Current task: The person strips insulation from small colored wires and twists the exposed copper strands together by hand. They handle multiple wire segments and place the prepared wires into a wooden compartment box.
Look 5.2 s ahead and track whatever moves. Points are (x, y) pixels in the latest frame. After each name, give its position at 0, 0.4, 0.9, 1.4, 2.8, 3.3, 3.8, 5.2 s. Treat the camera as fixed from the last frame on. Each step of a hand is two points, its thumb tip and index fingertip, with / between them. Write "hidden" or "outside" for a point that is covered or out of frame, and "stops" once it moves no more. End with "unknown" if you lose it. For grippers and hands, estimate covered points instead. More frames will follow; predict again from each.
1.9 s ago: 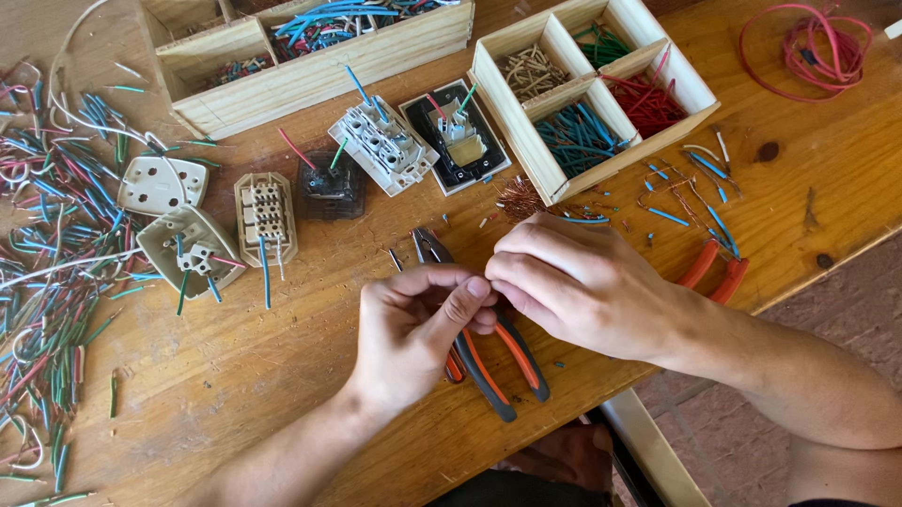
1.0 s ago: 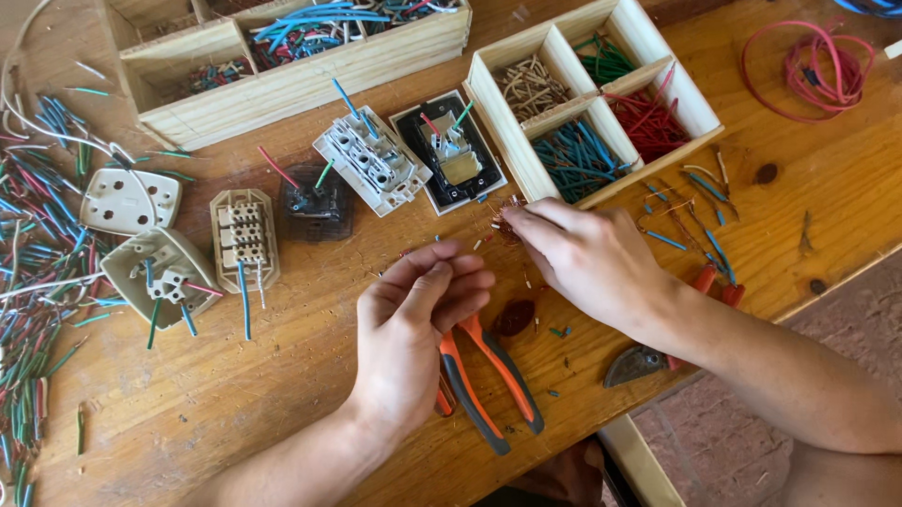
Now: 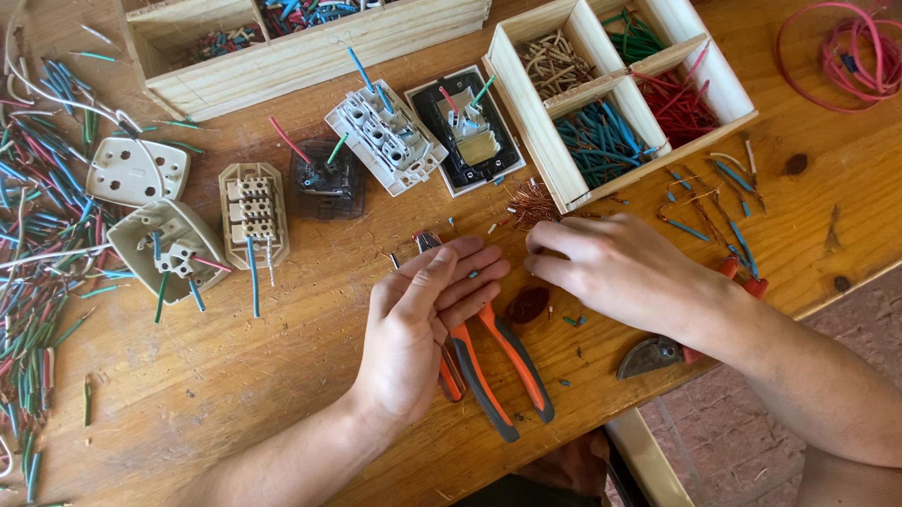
handful of tiny colored wire bits: (474, 273) (475, 276) hidden hidden (479, 273) (473, 265) hidden (414, 228)
left hand: (448, 252)/(486, 244) (477, 284)/(495, 243) (475, 299)/(490, 239) (485, 282)/(502, 279) (461, 267)/(488, 264) (452, 256)/(479, 253) (491, 287)/(492, 263) (395, 215)/(418, 211)
right hand: (557, 266)/(538, 265) (501, 276)/(482, 259) (495, 278)/(492, 276) (511, 267)/(514, 268) (515, 273)/(521, 255) (562, 264)/(541, 264) (502, 271)/(489, 267) (552, 217)/(516, 219)

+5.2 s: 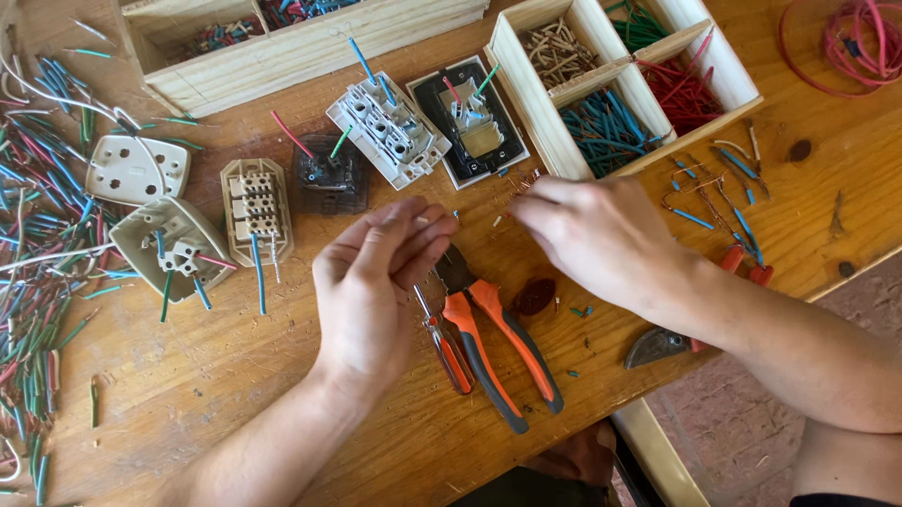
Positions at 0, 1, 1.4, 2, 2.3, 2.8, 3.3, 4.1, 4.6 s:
orange and grey pliers: (481, 320) (481, 320) (481, 320) (414, 361) (386, 384) stops
small red-handled screwdriver: (433, 324) (433, 324) (433, 324) (370, 355) (324, 396) stops
handful of tiny colored wire bits: (421, 221) (362, 225) (366, 232) (332, 222) (321, 227) (346, 234) (344, 250) (354, 256) (357, 251)
left hand: (402, 209)/(424, 205) (339, 195)/(381, 197) (335, 201)/(381, 201) (301, 192)/(348, 189) (289, 197)/(336, 195) (329, 210)/(365, 207) (296, 219)/(364, 213) (314, 217)/(370, 220) (316, 216)/(378, 212)
right hand: (558, 208)/(521, 211) (463, 224)/(459, 237) (386, 226)/(376, 199) (396, 382)/(384, 296) (424, 270)/(430, 260) (422, 243)/(424, 228) (432, 209)/(410, 196) (399, 231)/(352, 209) (485, 206)/(453, 212)

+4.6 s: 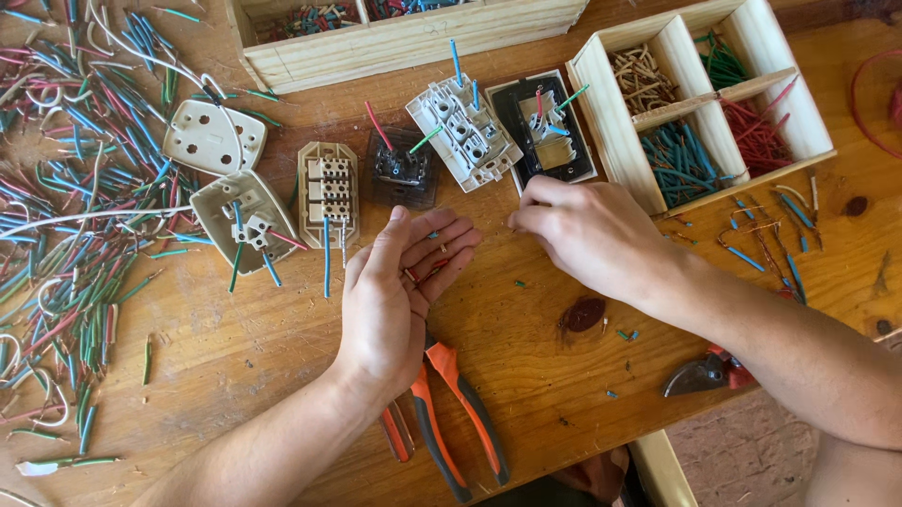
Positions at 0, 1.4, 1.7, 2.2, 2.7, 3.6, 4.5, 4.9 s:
handful of tiny colored wire bits: (431, 251) hidden (479, 281) (516, 270) (525, 283) (526, 296) hidden hidden
left hand: (402, 212)/(454, 215) (466, 248)/(484, 250) (477, 234)/(508, 240) (518, 228)/(542, 233) (531, 245)/(553, 247) (535, 261)/(550, 258) (569, 296)/(576, 294) (560, 293)/(566, 292)
right hand: (549, 221)/(515, 223) (489, 247)/(473, 227) (556, 232)/(551, 223) (635, 293)/(610, 302) (607, 327)/(598, 319) (584, 368)/(582, 340) (583, 284)/(583, 281) (576, 292)/(579, 287)

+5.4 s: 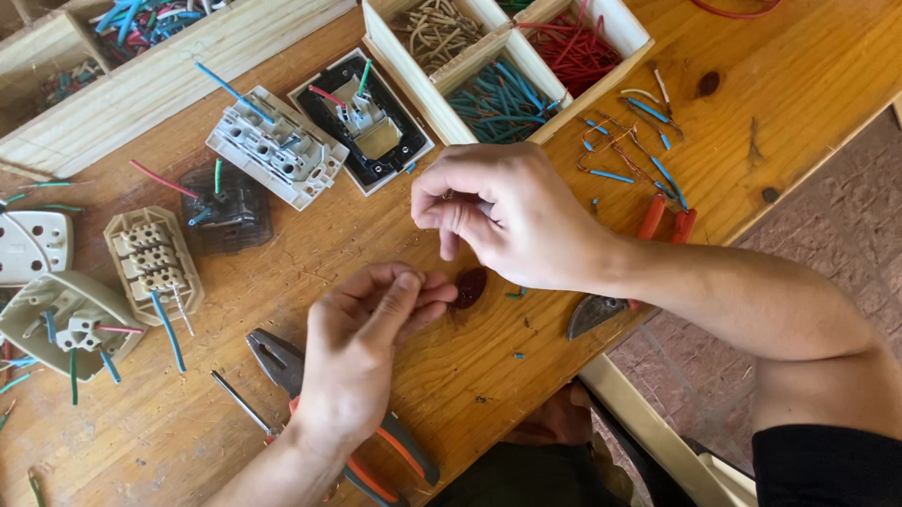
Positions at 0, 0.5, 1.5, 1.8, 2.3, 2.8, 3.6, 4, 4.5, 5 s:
handful of tiny colored wire bits: hidden (390, 299) (400, 305) (408, 314) (421, 323) (418, 314) (410, 314) hidden hidden hidden
left hand: (412, 280)/(424, 281) (387, 270)/(406, 267) (383, 260)/(437, 266) (392, 270)/(442, 277) (407, 283)/(456, 290) (406, 273)/(453, 280) (403, 274)/(444, 277) (418, 283)/(432, 274) (409, 282)/(423, 281) (420, 289)/(437, 293)
right hand: (420, 211)/(429, 228) (502, 299)/(491, 289) (484, 257)/(485, 246) (454, 297)/(449, 283) (471, 360)/(463, 348) (539, 290)/(534, 295) (423, 276)/(413, 272) (433, 273)/(413, 273) (426, 285)/(426, 285) (437, 282)/(427, 282)

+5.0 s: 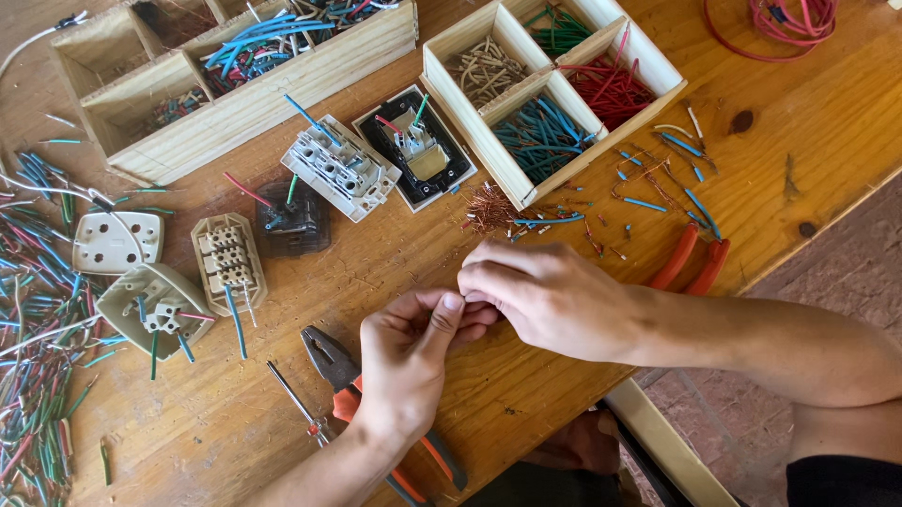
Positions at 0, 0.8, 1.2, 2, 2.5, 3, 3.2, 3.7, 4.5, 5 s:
handful of tiny colored wire bits: hidden hidden (427, 317) (447, 322) (448, 322) (445, 319) (436, 319) (444, 322) (430, 331) (445, 321)
left hand: (458, 299)/(473, 303) (437, 289)/(448, 295) (423, 299)/(447, 288) (450, 290)/(469, 297) (453, 293)/(472, 300) (406, 272)/(462, 280) (399, 269)/(475, 282) (399, 274)/(481, 281) (407, 281)/(457, 291) (432, 281)/(450, 307)
right hand: (476, 291)/(467, 290) (512, 218)/(484, 223) (513, 215)/(489, 206) (548, 233)/(522, 235) (537, 238)/(529, 240) (466, 299)/(446, 295) (507, 274)/(487, 264) (509, 297)/(498, 284) (444, 326)/(437, 313) (463, 298)/(463, 287)

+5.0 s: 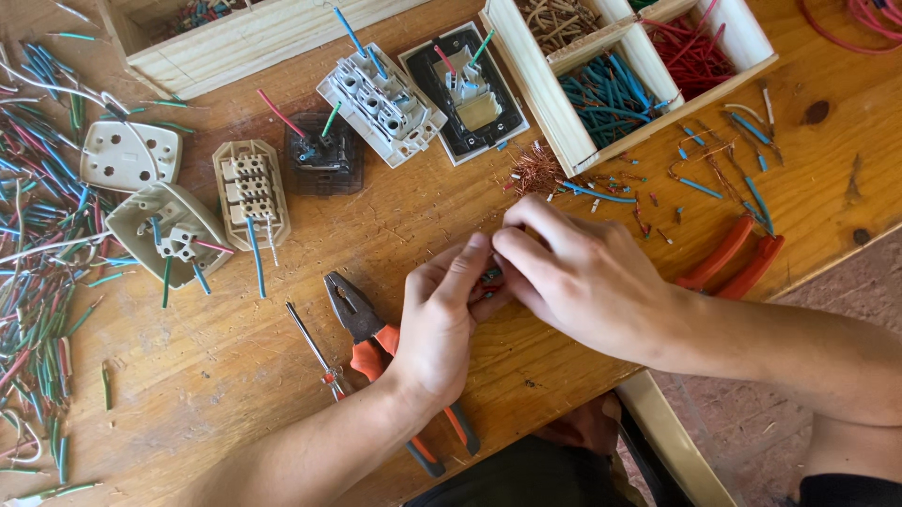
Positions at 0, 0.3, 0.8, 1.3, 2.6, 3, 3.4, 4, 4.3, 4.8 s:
handful of tiny colored wire bits: (488, 282) (483, 278) (475, 272) (468, 266) (471, 260) (467, 259) (458, 255) (455, 262) (449, 268) (454, 258)
left hand: (479, 238)/(495, 268) (493, 250)/(512, 247) (483, 251)/(502, 257) (467, 233)/(486, 234) (469, 234)/(490, 234) (460, 227)/(486, 229) (428, 211)/(480, 216) (423, 214)/(478, 214) (421, 220)/(479, 213) (422, 212)/(477, 212)
right hand: (508, 261)/(511, 248) (514, 254)/(506, 231) (514, 248)/(515, 244) (556, 182)/(532, 160) (524, 179)/(517, 162) (526, 189)/(509, 188) (533, 183)/(514, 183) (493, 242)/(473, 231) (482, 276)/(462, 271) (535, 168)/(520, 158)

